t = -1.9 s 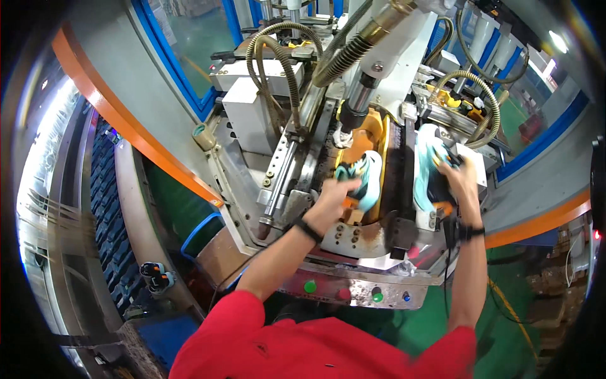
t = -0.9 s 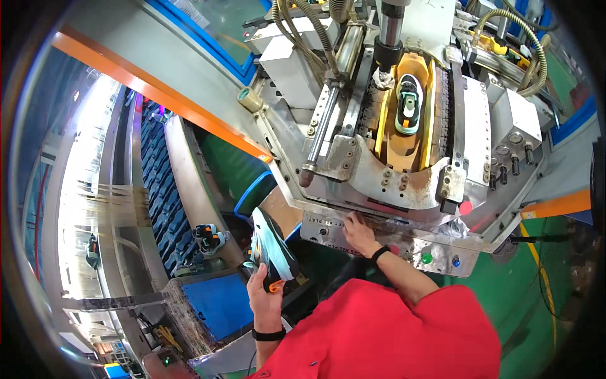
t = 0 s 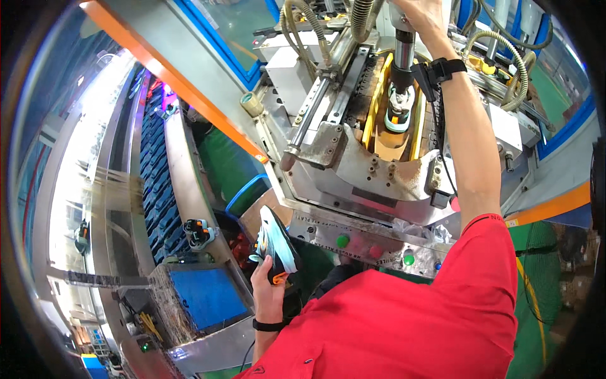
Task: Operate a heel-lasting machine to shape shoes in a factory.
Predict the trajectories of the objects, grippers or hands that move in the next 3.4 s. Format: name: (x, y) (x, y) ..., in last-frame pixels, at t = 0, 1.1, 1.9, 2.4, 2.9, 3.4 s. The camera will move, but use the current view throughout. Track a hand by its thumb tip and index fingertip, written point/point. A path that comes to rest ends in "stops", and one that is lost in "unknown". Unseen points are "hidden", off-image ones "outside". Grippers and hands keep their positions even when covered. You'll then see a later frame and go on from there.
black and turquoise sneaker: (275, 246) (245, 369) outside stops
black and turquoise sneaker: hidden hidden (109, 343) (95, 317) (191, 289) (474, 214)
left hand: (268, 258)/(268, 250) (248, 364)/(251, 364) (229, 356)/(233, 353) (167, 364)/(163, 338) (211, 286)/(209, 260) (411, 148)/(394, 140)
right hand: outside (97, 235)/(88, 235) (112, 357)/(113, 366) unknown

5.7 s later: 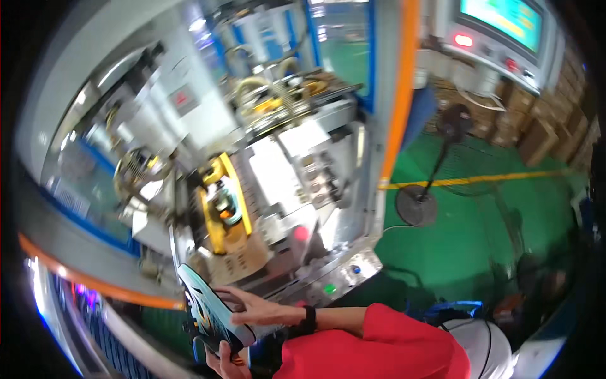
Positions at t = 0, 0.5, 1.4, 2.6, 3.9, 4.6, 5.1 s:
black and turquoise sneaker: (212, 315) (277, 280) outside hidden hidden hidden hidden
black and turquoise sneaker: hidden hidden hidden hidden (343, 213) (259, 186) (243, 195)
black and turquoise sneaker: hidden hidden hidden hidden (229, 200) (170, 256) (200, 337)
left hand: (222, 341)/(212, 334) (290, 315)/(279, 304) outside outside (260, 194)/(240, 198) (228, 284)/(232, 277) (225, 362)/(224, 356)
right hand: (232, 322)/(213, 287) (297, 307)/(294, 263) unknown

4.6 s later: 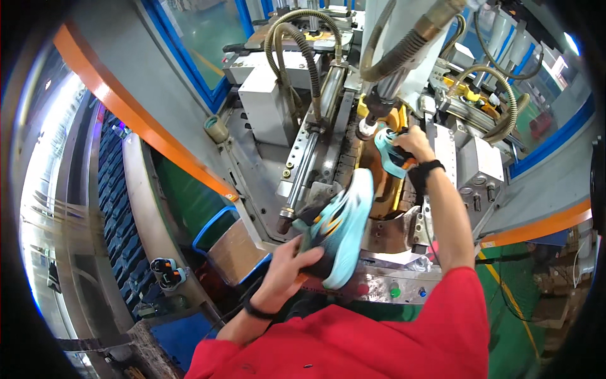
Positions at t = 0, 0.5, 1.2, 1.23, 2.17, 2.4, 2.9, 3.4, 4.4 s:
black and turquoise sneaker: (394, 152) (377, 149) (377, 149) (377, 149) hidden hidden hidden hidden hidden
black and turquoise sneaker: (336, 227) (243, 294) (270, 320) (268, 324) outside outside outside stops
left hand: (319, 251)/(321, 237) (240, 318)/(241, 308) (264, 341)/(266, 336) (264, 343)/(266, 337) outside outside outside outside (394, 196)/(378, 186)
right hand: (398, 141)/(409, 138) (358, 193)/(362, 180) (309, 273)/(307, 264) (307, 275)/(305, 265) (96, 363)/(88, 363) unknown

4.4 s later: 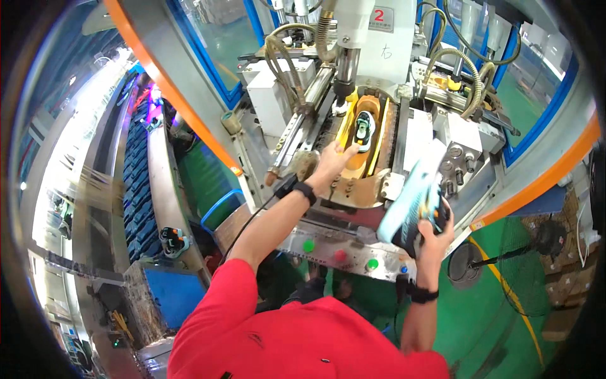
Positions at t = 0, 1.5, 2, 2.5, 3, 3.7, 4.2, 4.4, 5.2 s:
black and turquoise sneaker: (418, 201) (341, 132) hidden hidden hidden hidden hidden hidden hidden
black and turquoise sneaker: (363, 131) (231, 254) (238, 329) (215, 376) outside hidden hidden hidden hidden
black and turquoise sneaker: (83, 357) (83, 357) (83, 357) (83, 357) (87, 359) hidden (119, 353) (168, 318) (471, 243)
left hand: (355, 148)/(344, 145) (243, 275)/(240, 268) (242, 336)/(248, 333) (217, 375)/(221, 374) (197, 377)/outside (200, 372)/(202, 369) (124, 349)/(141, 328) (162, 334)/(174, 306) (409, 170)/(391, 158)
right hand: (424, 221)/(440, 201) (303, 209)/(301, 202) (293, 223)/(289, 218) (80, 306)/(73, 307) unknown

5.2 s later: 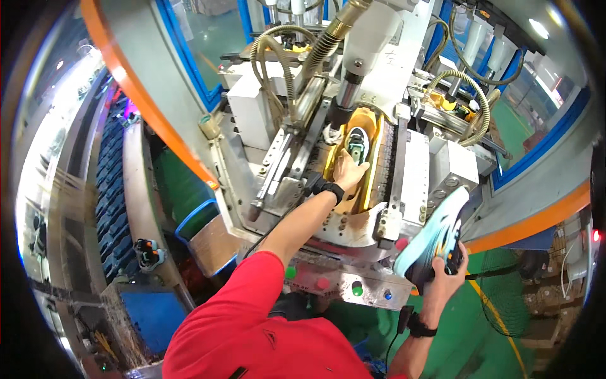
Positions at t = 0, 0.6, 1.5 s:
black and turquoise sneaker: (356, 149) (304, 221) (221, 332)
black and turquoise sneaker: (436, 242) (371, 154) (350, 158)
left hand: (364, 164)/(344, 152) (289, 237)/(295, 227) (222, 340)/(226, 336)
right hand: (439, 258)/(456, 240) (378, 140)/(393, 136) (278, 255)/(278, 253)

